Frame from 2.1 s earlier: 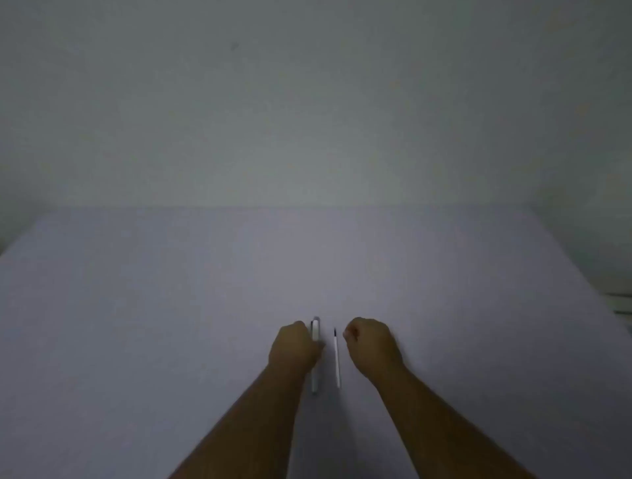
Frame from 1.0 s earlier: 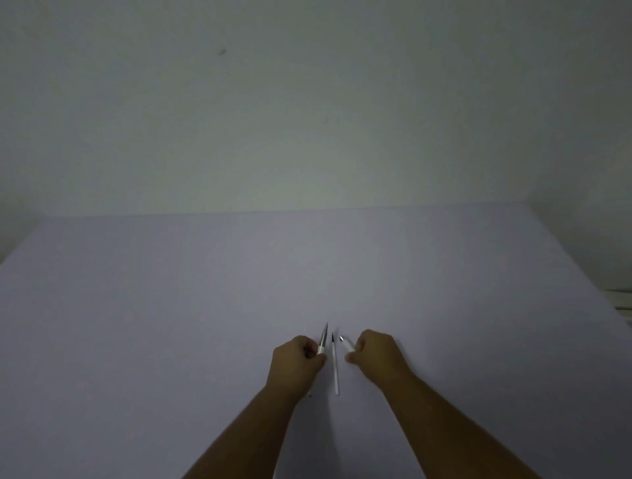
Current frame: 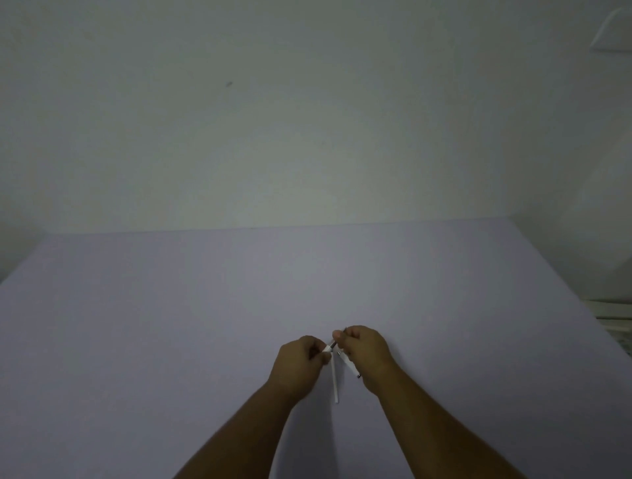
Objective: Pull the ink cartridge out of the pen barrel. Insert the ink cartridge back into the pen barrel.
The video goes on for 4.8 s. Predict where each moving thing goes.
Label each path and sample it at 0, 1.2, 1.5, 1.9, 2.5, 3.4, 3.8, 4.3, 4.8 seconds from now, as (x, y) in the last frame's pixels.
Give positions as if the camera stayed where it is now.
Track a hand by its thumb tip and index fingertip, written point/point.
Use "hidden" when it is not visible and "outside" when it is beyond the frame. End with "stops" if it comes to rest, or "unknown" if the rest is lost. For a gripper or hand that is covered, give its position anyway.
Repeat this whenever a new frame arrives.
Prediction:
white pen barrel: (325, 351) (328, 341) (328, 340) (328, 342) (329, 342) (325, 346) (323, 360) (330, 363) (322, 364)
silver pen tip section: (334, 344) (335, 335) (335, 335) (335, 337) (340, 337) (375, 310) (352, 382) (352, 392) (352, 392)
black and yellow thin ink cartridge: hidden hidden hidden hidden hidden (346, 341) (337, 347) (346, 357) (373, 380)
left hand: (324, 350)/(326, 351) (324, 338)/(328, 343) (325, 338)/(329, 344) (325, 339)/(328, 342) (327, 340)/(329, 342) (324, 345)/(333, 343) (320, 361)/(330, 359) (328, 364)/(337, 360) (321, 368)/(328, 359)
right hand: (335, 333)/(333, 344) (335, 325)/(335, 328) (334, 324)/(335, 329) (336, 327)/(336, 327) (341, 332)/(337, 326) (369, 308)/(380, 303) (350, 383)/(357, 385) (349, 350)/(344, 351) (368, 367)/(368, 379)

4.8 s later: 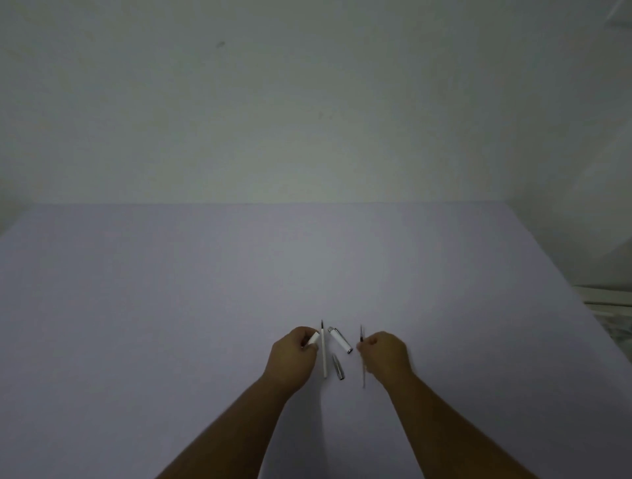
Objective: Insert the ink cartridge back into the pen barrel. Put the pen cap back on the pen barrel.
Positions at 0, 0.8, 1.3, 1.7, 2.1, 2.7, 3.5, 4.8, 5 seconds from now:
white pen barrel: (312, 340) (299, 337) (295, 344) (307, 340) (316, 338) (311, 338) (310, 340) (324, 328) (324, 328)
silver pen tip section: (338, 367) (338, 367) (338, 367) (338, 367) (338, 367) (338, 367) (337, 303) (334, 319) (333, 322)
black and yellow thin ink cartridge: (362, 356) hidden hidden (356, 367) stops
white ink cartridge: (324, 350) (324, 350) (320, 332) (330, 314) (332, 321) (319, 324) (320, 327) hidden hidden
left hand: (312, 343)/(319, 336) (299, 339)/(299, 333) (296, 345)/(295, 341) (309, 341)/(308, 338) (319, 340)/(319, 336) (315, 340)/(315, 331) (313, 342)/(317, 331) (326, 329)/(324, 324) (327, 329)/(324, 324)
right hand: (358, 344)/(358, 355) (327, 335)/(332, 339) (320, 333)/(321, 338) (331, 316)/(328, 321) (339, 306)/(338, 314) (342, 323)/(345, 331) (343, 295)/(337, 302) (327, 300)/(334, 314) (329, 305)/(336, 315)

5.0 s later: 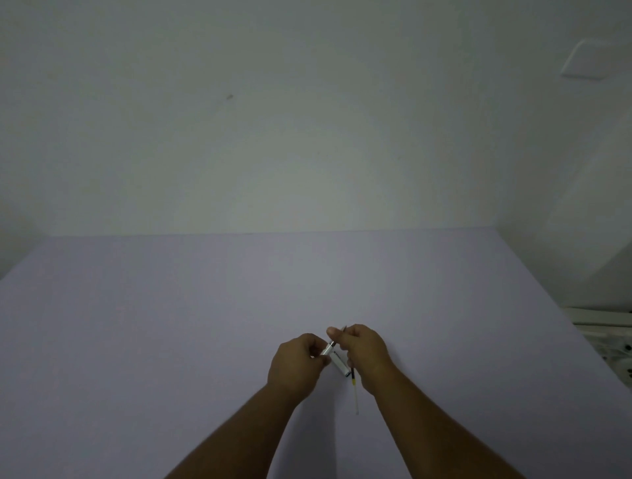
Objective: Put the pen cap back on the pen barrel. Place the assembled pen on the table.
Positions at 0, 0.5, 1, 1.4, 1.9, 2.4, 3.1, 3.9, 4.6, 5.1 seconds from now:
white pen barrel: (325, 351) (322, 349) (326, 350) (324, 345) (328, 347) (329, 348) (306, 365) (317, 360) (324, 364) (324, 367)
white pen cap with clip: (341, 364) (341, 364) (341, 364) (341, 364) (341, 364) (341, 364) (333, 354) (338, 311) (332, 330) (328, 332)
silver pen tip section: (333, 343) (331, 337) (334, 342) (333, 335) (335, 340) (338, 339) (311, 337) (322, 334) hidden hidden
left hand: (327, 351)/(325, 346) (324, 350)/(321, 344) (329, 351)/(325, 345) (328, 344)/(323, 339) (329, 346)/(325, 342) (330, 345)/(324, 340) (313, 361)/(310, 361) (324, 360)/(322, 358) (332, 359)/(330, 360) (329, 358)/(328, 359)
right hand: (329, 327)/(336, 337) (332, 329)/(330, 327) (331, 321)/(335, 337) (329, 324)/(328, 328) (327, 318)/(336, 338) (326, 327)/(330, 335) (329, 357)/(336, 354) (342, 307)/(338, 308) (334, 323)/(329, 326) (337, 329)/(333, 329)

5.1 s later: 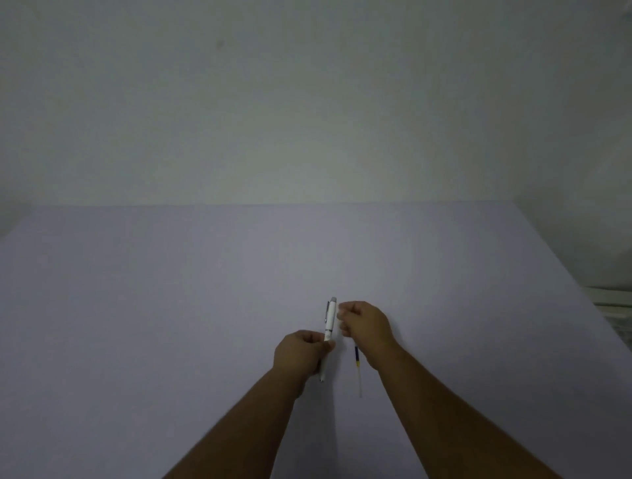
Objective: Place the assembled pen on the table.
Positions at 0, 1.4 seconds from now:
white pen barrel: (326, 351) (332, 368)
white pen cap with clip: (331, 314) (330, 331)
black and yellow thin ink cartridge: (357, 364) (352, 352)
right hand: (341, 310)/(336, 310) (348, 348)/(355, 353)

